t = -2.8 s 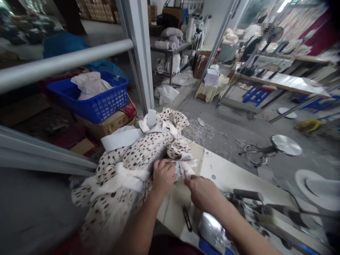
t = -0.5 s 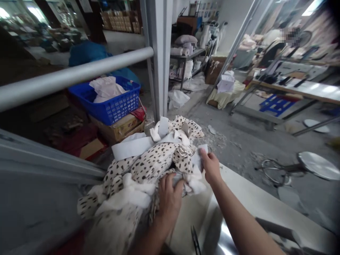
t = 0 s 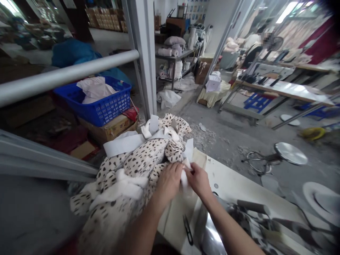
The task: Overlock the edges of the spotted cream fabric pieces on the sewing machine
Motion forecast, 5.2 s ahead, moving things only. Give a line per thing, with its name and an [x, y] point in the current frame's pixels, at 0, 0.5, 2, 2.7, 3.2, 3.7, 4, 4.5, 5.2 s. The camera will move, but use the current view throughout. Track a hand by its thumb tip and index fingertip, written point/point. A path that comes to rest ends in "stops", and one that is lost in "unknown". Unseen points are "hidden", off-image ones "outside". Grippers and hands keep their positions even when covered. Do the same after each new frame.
bundle of spotted cream fabric pieces: [169, 164] [171, 160] [171, 162] [173, 166] [179, 167] [179, 172] [175, 172] [175, 174] [178, 171]
white fleece tie strip: [185, 174] [198, 159] [187, 172] [195, 176] [212, 160] [190, 164] [186, 155] [192, 159] [199, 155]
narrow pale grey strip: [189, 150] [189, 150] [189, 150] [189, 150] [189, 150] [189, 150] [189, 150] [189, 150] [198, 174]
left hand: [179, 175]/[185, 169] [181, 173]/[179, 160] [182, 167]/[181, 150] [181, 167]/[181, 150] [177, 172]/[179, 149] [180, 164]/[178, 146] [170, 154]/[168, 146] [184, 164]/[191, 149] [190, 165]/[195, 147]
right hand: [185, 168]/[187, 172] [223, 142]/[220, 143] [190, 182]/[189, 177] [201, 192]/[198, 181] [229, 166]/[226, 158] [188, 179]/[190, 168] [190, 173]/[188, 172] [189, 168]/[181, 170] [192, 162]/[181, 163]

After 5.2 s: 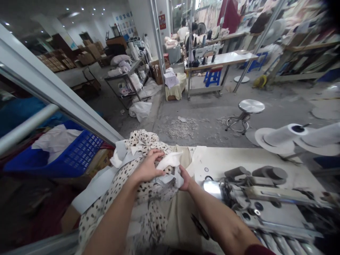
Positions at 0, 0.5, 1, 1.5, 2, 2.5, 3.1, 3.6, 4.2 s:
bundle of spotted cream fabric pieces: [164, 183] [163, 179] [160, 177] [163, 174] [158, 165] [158, 168] [140, 162] stops
white fleece tie strip: [170, 160] [169, 158] [160, 151] [153, 130] hidden hidden hidden hidden hidden
narrow pale grey strip: [174, 178] [180, 180] [178, 188] [178, 188] [169, 187] [164, 184] [167, 230] [132, 157] [134, 160]
left hand: [165, 174]/[164, 154] [160, 162]/[163, 153] [151, 156]/[153, 155] [155, 137]/[152, 129] [156, 175]/[160, 172] [152, 176]/[152, 176] [132, 246]/[142, 233] [113, 207]/[120, 194] [139, 187]/[140, 167]
right hand: [175, 164]/[168, 171] [177, 163]/[178, 162] unknown

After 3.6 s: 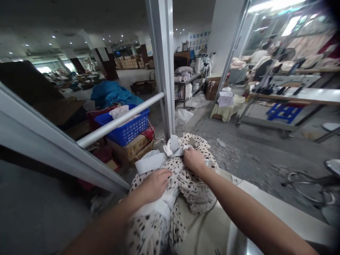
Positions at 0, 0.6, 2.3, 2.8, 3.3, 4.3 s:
narrow pale grey strip: [182, 151] [182, 155] [172, 178] [185, 196] [186, 197] [179, 213]
wide pale grey strip: [151, 163] [151, 163] [149, 169] [150, 166] [151, 166] [166, 168]
left hand: [167, 181]/[173, 175] [180, 179]/[185, 163] [166, 156]/[165, 155] [165, 156]/[161, 156] [162, 157]/[158, 158] unknown
right hand: [187, 154]/[186, 154] [186, 152]/[186, 154] [175, 178]/[173, 178] [172, 170]/[170, 165] [172, 170]/[171, 167] [201, 183]/[200, 176]

